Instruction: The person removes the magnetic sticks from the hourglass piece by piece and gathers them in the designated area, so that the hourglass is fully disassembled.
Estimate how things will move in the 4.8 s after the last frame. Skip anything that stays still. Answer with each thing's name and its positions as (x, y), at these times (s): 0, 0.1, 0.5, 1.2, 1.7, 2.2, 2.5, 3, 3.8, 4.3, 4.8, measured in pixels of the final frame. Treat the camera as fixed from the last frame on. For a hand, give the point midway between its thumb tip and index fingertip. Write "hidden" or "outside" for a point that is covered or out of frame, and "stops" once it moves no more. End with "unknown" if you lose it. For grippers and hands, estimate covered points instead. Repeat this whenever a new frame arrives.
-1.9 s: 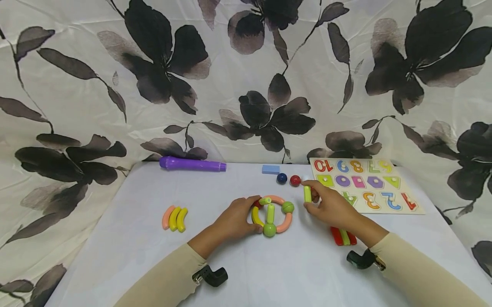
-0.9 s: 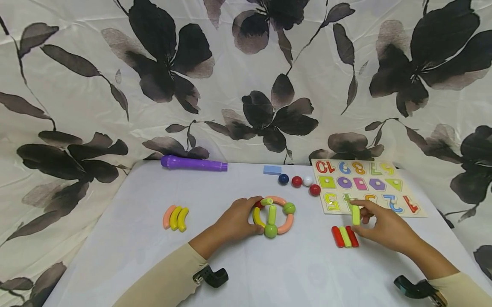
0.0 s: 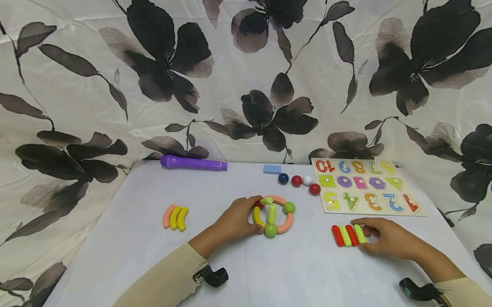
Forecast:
light green straight stick: (271, 214) (271, 214) (271, 214) (271, 214) (271, 214) (273, 212) (282, 210) (318, 209) (368, 227) (366, 234) (366, 234)
right hand: (345, 237) (345, 237) (328, 219) (271, 212) (264, 213) (265, 211) (272, 209) (307, 209) (355, 228) (353, 236) (324, 211)

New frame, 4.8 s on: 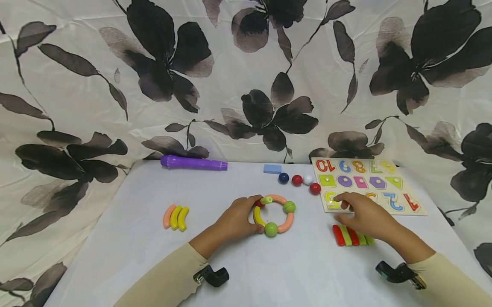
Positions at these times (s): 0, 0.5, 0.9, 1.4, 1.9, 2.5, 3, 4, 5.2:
light green straight stick: (267, 200) (267, 200) (266, 201) (269, 201) (288, 196) (341, 203) (376, 218) (374, 235) (374, 234)
yellow curved stick: (258, 217) (258, 217) (258, 217) (258, 217) (258, 217) (258, 217) (258, 217) (258, 217) (262, 230)
green ball: (271, 229) (271, 229) (271, 229) (271, 229) (271, 229) (271, 229) (271, 229) (271, 229) (279, 236)
right hand: (324, 210) (265, 202) (258, 203) (259, 203) (277, 199) (333, 201) (366, 215) (359, 220) (277, 215)

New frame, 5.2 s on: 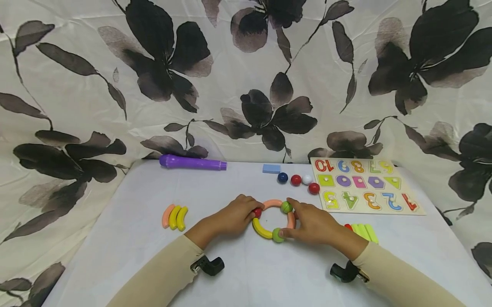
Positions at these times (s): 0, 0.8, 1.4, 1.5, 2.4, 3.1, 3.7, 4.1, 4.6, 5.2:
red ball: (257, 212) (251, 213) (250, 187) (250, 183) (249, 177) stops
pink curved stick: (272, 203) (269, 204) (269, 204) (269, 204) (269, 204) (262, 212) (260, 220) (256, 223) (251, 224) (217, 215)
yellow curved stick: (261, 230) (262, 233) (262, 233) (262, 233) (262, 233) (274, 244) (280, 248) stops
green ball: (286, 207) (285, 206) (285, 206) (285, 206) (285, 206) (275, 207) (272, 209) stops
green ball: (278, 235) (281, 237) (281, 237) (281, 237) (281, 237) (289, 235) stops
left hand: (253, 210) (247, 214) (245, 187) (244, 182) (241, 174) (256, 210) (257, 222) (253, 224) (249, 223) (214, 214)
right hand: (276, 215) (274, 214) (275, 214) (274, 214) (273, 214) (276, 217) (277, 219) (279, 225) stops

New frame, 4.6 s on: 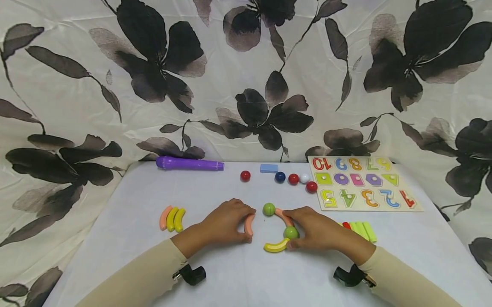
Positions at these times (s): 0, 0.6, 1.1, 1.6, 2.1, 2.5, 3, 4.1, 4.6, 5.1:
pink curved stick: (248, 224) (214, 215) (192, 217) (187, 219) stops
yellow curved stick: (276, 247) (276, 247) (276, 247) (276, 247) (276, 248) (268, 248) (258, 229) (247, 227) (221, 217) (201, 219)
green ball: (268, 209) (268, 209) (268, 209) (268, 209) (268, 210) (272, 210) (289, 211) stops
green ball: (290, 234) (290, 234) (290, 234) (290, 234) (290, 234) (285, 239) (272, 235) stops
pink curved stick: (284, 217) (284, 217) (284, 217) (284, 217) (284, 218) (285, 222) (285, 230) stops
left hand: (247, 224) (212, 215) (191, 216) (185, 219) (192, 214) (224, 225) (253, 231) (244, 227) (219, 216) (198, 218)

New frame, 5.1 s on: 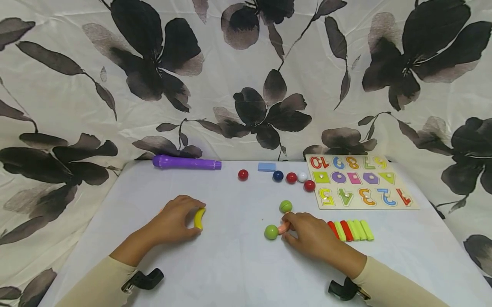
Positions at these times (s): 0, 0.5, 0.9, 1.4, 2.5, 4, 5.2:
green ball: (286, 207) (284, 206) (282, 205) (271, 208) (267, 209) (232, 177) (231, 176)
left hand: (196, 218) (187, 219) (196, 216) (236, 218) (261, 207) (227, 176) (227, 173)
right hand: (276, 229) (276, 226) (275, 224) (270, 223) stops

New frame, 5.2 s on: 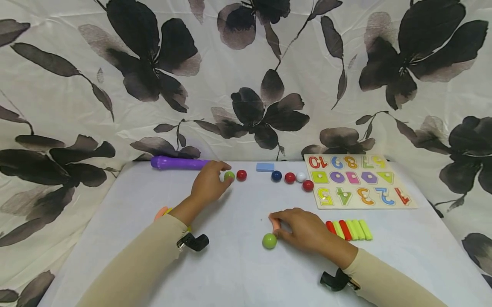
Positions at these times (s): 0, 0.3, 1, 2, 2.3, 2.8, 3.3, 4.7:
green ball: (269, 240) (269, 240) (269, 241) (257, 221) (243, 202) (220, 184) (217, 178) (218, 180)
left hand: (225, 174) (240, 195) (263, 240) (252, 220) (237, 202) (214, 183) (211, 176) (267, 223)
right hand: (265, 223) (265, 223) (265, 223) (265, 223) (264, 224) (264, 224) (264, 224) (275, 219)

